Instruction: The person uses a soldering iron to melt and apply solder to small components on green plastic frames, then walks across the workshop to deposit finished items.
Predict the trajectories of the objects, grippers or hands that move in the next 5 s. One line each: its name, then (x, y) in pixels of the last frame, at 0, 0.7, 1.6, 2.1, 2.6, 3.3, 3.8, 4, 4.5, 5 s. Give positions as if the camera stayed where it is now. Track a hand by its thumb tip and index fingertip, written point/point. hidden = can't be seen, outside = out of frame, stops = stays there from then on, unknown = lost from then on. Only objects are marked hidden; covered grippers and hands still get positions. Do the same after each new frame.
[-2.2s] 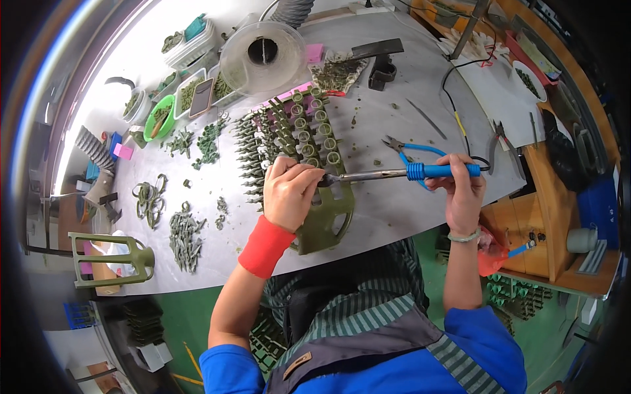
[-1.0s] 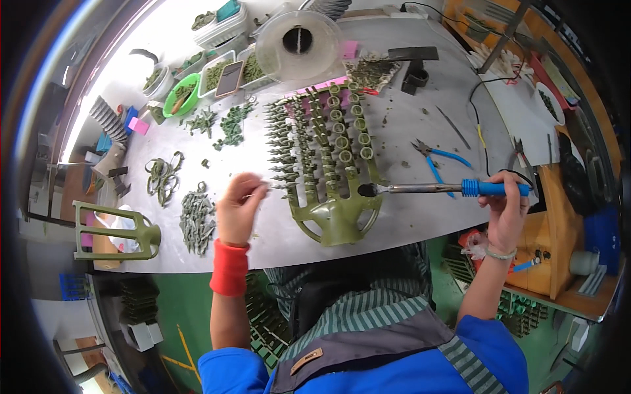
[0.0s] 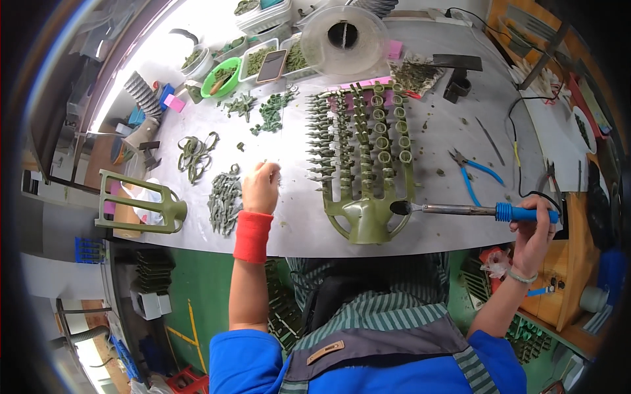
blue-handled soldering iron: (483, 211) (497, 205) (498, 207) (495, 209) (496, 208) (486, 194) (509, 206) (516, 193) (529, 187) (535, 188)
green plastic rack with rows of rings and pegs: (364, 161) (364, 161) (364, 161) (364, 161) (364, 161) (364, 161) (364, 161) (363, 160) (324, 174) (374, 150)
left hand: (275, 175)/(277, 170) (310, 173)/(313, 162) (363, 150)/(364, 141) (264, 173)/(262, 172) (292, 174)/(290, 176) (409, 182)/(414, 177) (297, 203)/(289, 189) (339, 229)/(340, 203) (265, 253)/(285, 199) (418, 232)/(412, 195)
right hand: (543, 202)/(531, 207) (552, 207)/(542, 208) (553, 206)/(542, 208) (553, 206)/(542, 210) (554, 208)/(543, 208) (532, 193)/(522, 192) (561, 212)/(551, 213) (566, 204)/(556, 204) (576, 205)/(566, 205) (579, 213)/(570, 209)

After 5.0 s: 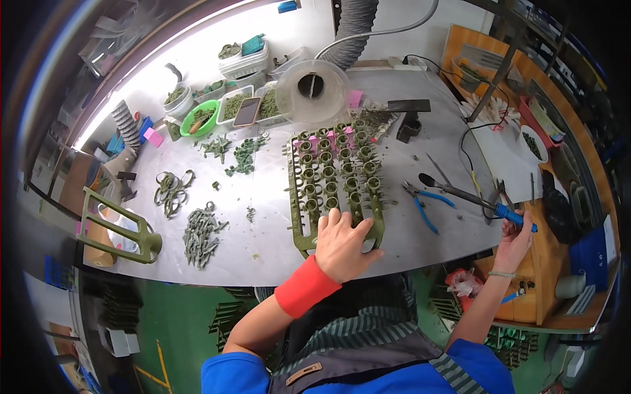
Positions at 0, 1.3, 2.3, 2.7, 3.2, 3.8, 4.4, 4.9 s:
blue-handled soldering iron: (483, 203) (493, 201) (339, 197) (312, 196) (310, 192) (311, 211) (308, 221) (315, 208)
small green plastic ring: hidden hidden (259, 155) (290, 143) stops
small green plastic ring: hidden hidden hidden hidden hidden hidden (234, 174) (289, 155)
left hand: (378, 253)/(370, 222) (261, 191)/(260, 189) (260, 161)/(264, 151) (290, 149)/(292, 138) (293, 151)/(298, 140) (218, 152)/(217, 148) (240, 183)/(242, 172) (293, 164)/(298, 153)
right hand: (530, 213)/(520, 213) (536, 216)/(528, 213) (381, 230)/(371, 217) (321, 233)/(320, 215) (316, 228)/(315, 210) (328, 251)/(322, 234) (323, 263)/(317, 244) (321, 245)/(319, 227)

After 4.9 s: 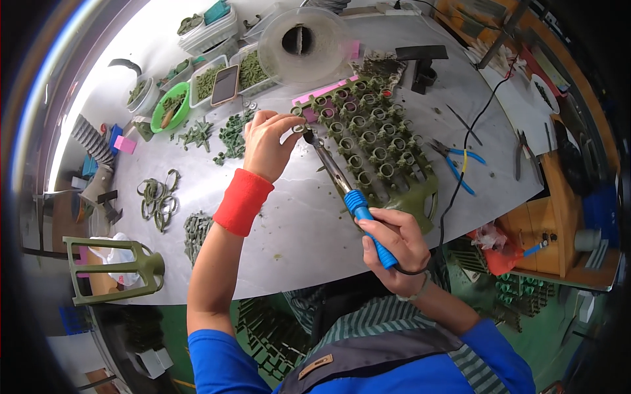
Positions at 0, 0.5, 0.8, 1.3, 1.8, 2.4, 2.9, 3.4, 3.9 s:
blue-handled soldering iron: (350, 195) (356, 201) (375, 212) (381, 231) (368, 222) (350, 195) (357, 206) (471, 127) (441, 56)
small green plastic ring: hidden hidden hidden hidden (278, 132) (298, 129) (298, 128) hidden hidden
left hand: (299, 137)/(302, 123) (298, 133)/(305, 119) (207, 143)/(207, 130) (292, 131)/(289, 126) (283, 134)/(282, 127) (298, 135)/(302, 121) (297, 135)/(303, 120) (202, 210)/(203, 203) (230, 325)/(229, 320)
right hand: (365, 240)/(364, 222) (372, 250)/(372, 230) (404, 261)/(400, 245) (410, 275)/(410, 260) (391, 265)/(389, 252) (364, 240)/(363, 222) (377, 253)/(373, 236) (512, 157)/(501, 143) (473, 51)/(464, 50)

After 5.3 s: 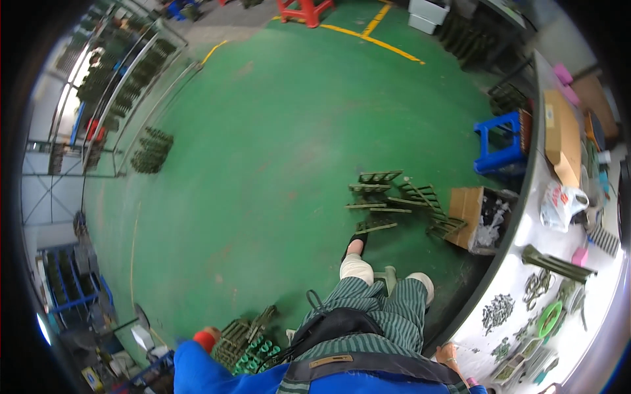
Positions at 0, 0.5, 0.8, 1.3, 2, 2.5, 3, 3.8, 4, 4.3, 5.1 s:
left hand: (220, 333)/(219, 335) (239, 354)/(241, 355) (188, 274)/(190, 267) (166, 313)/(169, 316) (129, 288)/(132, 289) (89, 256)/(90, 256) (91, 229)/(92, 230) (83, 163)/(85, 164) (85, 144)/(86, 145) (88, 105)/(89, 104) (93, 84)/(94, 83)
right hand: (437, 348)/(444, 349) (413, 296)/(417, 295) (276, 173)/(281, 176) (188, 170)/(194, 169) (104, 181)/(105, 179) (102, 191)/(105, 190) (73, 185)/(74, 184) (90, 119)/(91, 120) (93, 115)/(95, 115) (99, 103)/(100, 102) (100, 74)/(102, 72)

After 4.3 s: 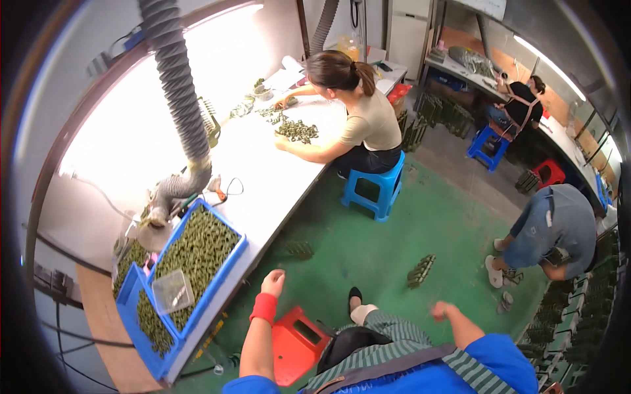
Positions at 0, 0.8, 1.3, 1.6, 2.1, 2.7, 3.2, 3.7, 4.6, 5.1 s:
handful of green plastic rings: hidden (301, 143) (294, 141) (285, 147) (288, 150) (417, 297) (469, 386) hidden hidden hidden
left hand: (284, 276)/(284, 274) (282, 176)/(285, 176) (279, 150)/(285, 152) (278, 148)/(286, 149) (281, 153)/(289, 153) (421, 291)/(420, 295) (475, 382)/(469, 385) unknown
right hand: (426, 316)/(430, 315) (300, 151)/(306, 144) (295, 148)/(297, 148) (288, 144)/(288, 143) (292, 148)/(292, 146) outside outside outside unknown

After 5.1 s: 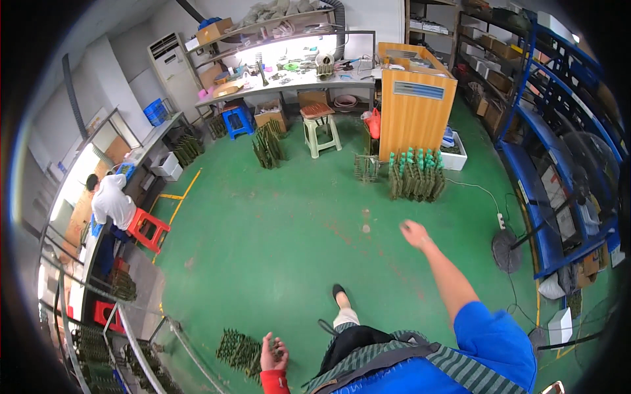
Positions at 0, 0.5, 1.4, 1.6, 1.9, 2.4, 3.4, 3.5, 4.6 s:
handful of green plastic rings: (275, 350) (268, 151) (283, 85) (295, 77) (302, 75) (312, 73) stops
small green plastic ring: hidden hidden hidden hidden hidden hidden (324, 61) (323, 61) (310, 75)
left hand: (265, 334)/(272, 330) (266, 148)/(269, 149) (284, 84)/(286, 85) (296, 76)/(298, 78) (308, 77)/(308, 79) (313, 74)/(314, 72) (323, 64)/(325, 62) (323, 64)/(325, 62) (323, 77)/(325, 78)
right hand: (408, 233)/(411, 231) (417, 254)/(418, 254) (302, 81)/(302, 83) (305, 74)/(304, 76) (335, 61)/(334, 63) (370, 58)/(370, 60) (365, 56)/(365, 58) (365, 56)/(365, 58) (369, 60)/(370, 62)

